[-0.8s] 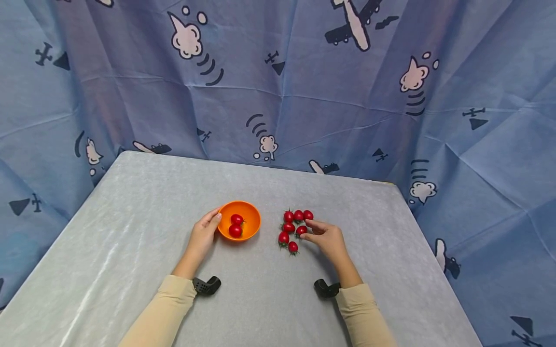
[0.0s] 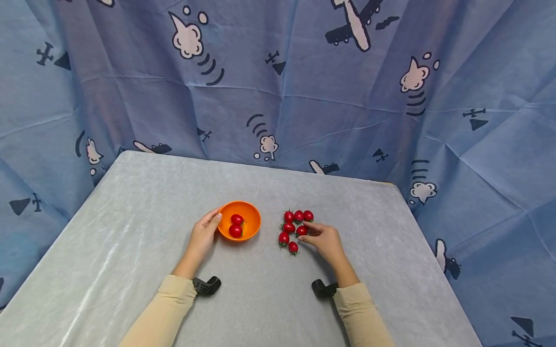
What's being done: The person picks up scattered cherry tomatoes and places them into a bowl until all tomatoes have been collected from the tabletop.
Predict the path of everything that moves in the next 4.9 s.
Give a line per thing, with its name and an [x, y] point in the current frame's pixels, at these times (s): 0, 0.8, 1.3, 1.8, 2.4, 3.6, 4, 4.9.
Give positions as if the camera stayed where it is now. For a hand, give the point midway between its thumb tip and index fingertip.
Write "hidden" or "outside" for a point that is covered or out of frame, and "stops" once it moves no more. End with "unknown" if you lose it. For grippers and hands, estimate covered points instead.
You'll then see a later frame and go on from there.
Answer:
red cherry tomato: [301, 231] [301, 231] [300, 228] [296, 224] [282, 219] [260, 210] [251, 211] [236, 215]
right hand: [310, 229] [310, 229] [309, 228] [304, 223] [290, 218] [268, 210] [261, 210] [245, 212]

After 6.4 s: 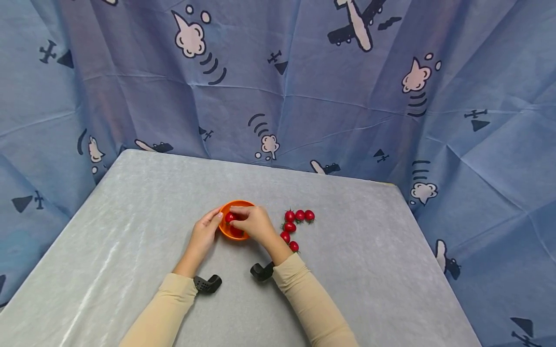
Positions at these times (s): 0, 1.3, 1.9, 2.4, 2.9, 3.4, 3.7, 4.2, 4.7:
right hand: [240, 215] [284, 214] [300, 216] [304, 220] [300, 223] [298, 226] [297, 226] [298, 225] [295, 221]

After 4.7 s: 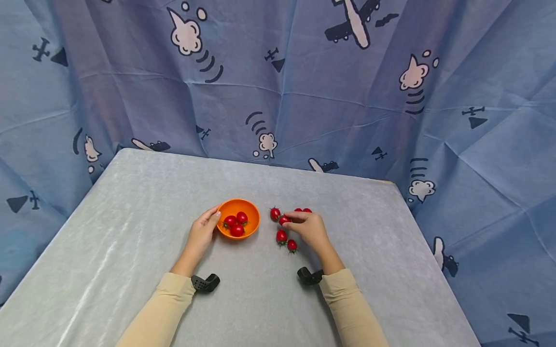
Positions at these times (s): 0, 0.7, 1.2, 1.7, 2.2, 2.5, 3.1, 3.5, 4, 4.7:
red cherry tomato: [284, 221] [272, 212] [262, 209] [252, 209] [244, 209] [240, 208] [235, 210] stops
right hand: [292, 220] [281, 211] [270, 207] [261, 207] [253, 207] [250, 207] [244, 207] [242, 209] [241, 210] [263, 203]

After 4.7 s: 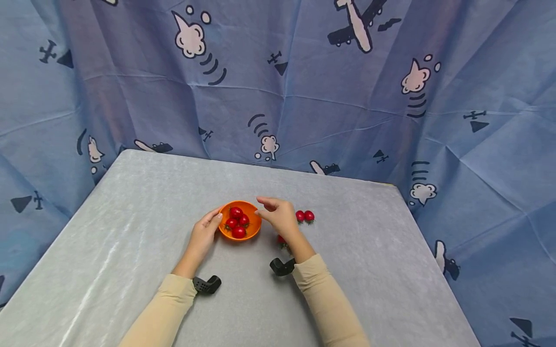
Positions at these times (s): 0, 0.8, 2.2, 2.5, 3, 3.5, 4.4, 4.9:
red cherry tomato: [278, 216] [278, 216] [278, 215] [279, 215] [279, 214] [275, 210] [260, 211] [246, 217]
right hand: [265, 205] [284, 205] [286, 212] [286, 212] [287, 212] [284, 210] [267, 209] [254, 215]

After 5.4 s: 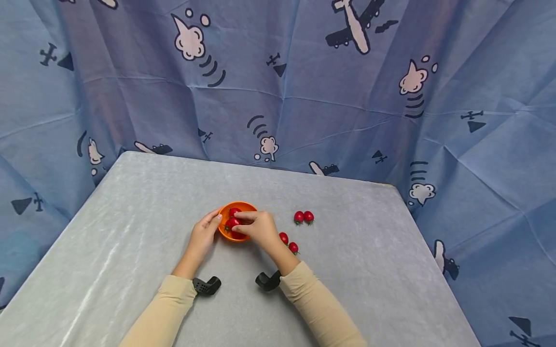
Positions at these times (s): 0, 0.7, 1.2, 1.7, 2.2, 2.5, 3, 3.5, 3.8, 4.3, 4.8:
right hand: [243, 221] [237, 223] [238, 224] [257, 215] [285, 219] [294, 225] [300, 235] [300, 241] stops

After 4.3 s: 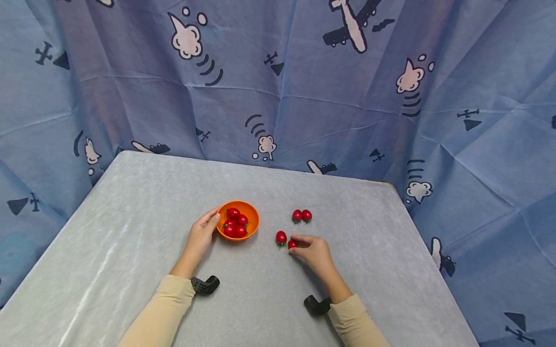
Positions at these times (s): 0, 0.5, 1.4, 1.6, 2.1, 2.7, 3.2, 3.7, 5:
red cherry tomato: [293, 245] [291, 244] [279, 226] [270, 223] [255, 219] [243, 220] [238, 222] stops
right hand: [300, 244] [300, 243] [288, 225] [279, 222] [264, 219] [252, 219] [248, 220] [252, 217] [290, 228]

